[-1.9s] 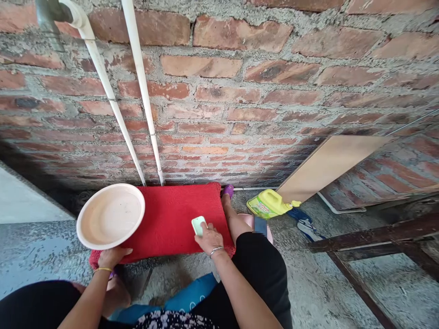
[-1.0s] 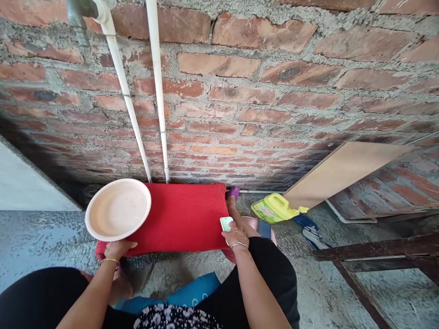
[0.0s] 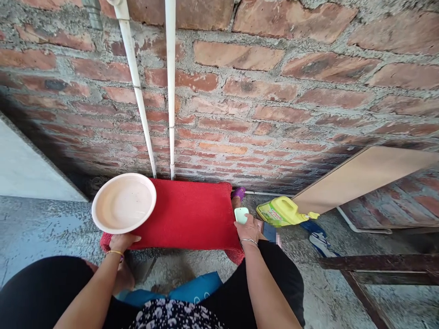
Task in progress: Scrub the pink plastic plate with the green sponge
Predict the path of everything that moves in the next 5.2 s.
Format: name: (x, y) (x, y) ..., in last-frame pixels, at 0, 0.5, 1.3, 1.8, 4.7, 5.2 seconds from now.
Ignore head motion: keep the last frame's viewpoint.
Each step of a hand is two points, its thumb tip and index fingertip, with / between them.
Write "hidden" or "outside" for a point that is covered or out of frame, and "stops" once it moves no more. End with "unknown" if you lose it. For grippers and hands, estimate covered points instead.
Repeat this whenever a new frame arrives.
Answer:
light green scrubbing sponge: (241, 217) (172, 236) (150, 242) (147, 247) (191, 237) (198, 233)
right hand: (235, 222)/(242, 215) (174, 247)/(175, 234) (154, 255)/(154, 241) (152, 260)/(151, 246) (188, 244)/(193, 238) (194, 238)/(199, 235)

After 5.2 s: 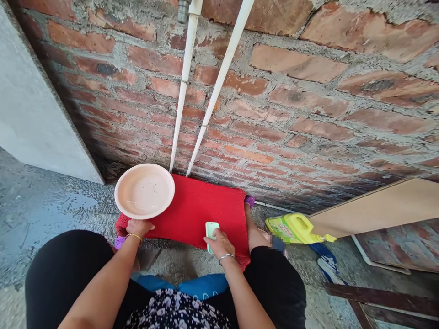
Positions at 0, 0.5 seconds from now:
light green scrubbing sponge: (212, 233) (225, 237)
right hand: (208, 237)/(212, 235) (220, 238)/(226, 236)

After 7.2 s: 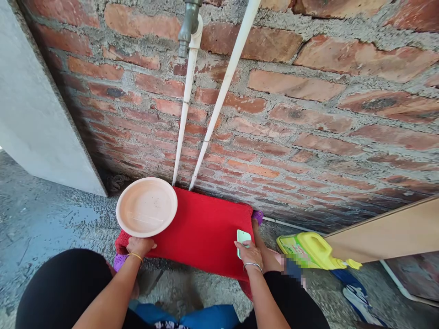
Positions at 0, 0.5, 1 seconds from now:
light green scrubbing sponge: (244, 241) (179, 225) (236, 232)
right hand: (236, 240)/(240, 243) (180, 236)/(182, 230) (228, 231)/(232, 235)

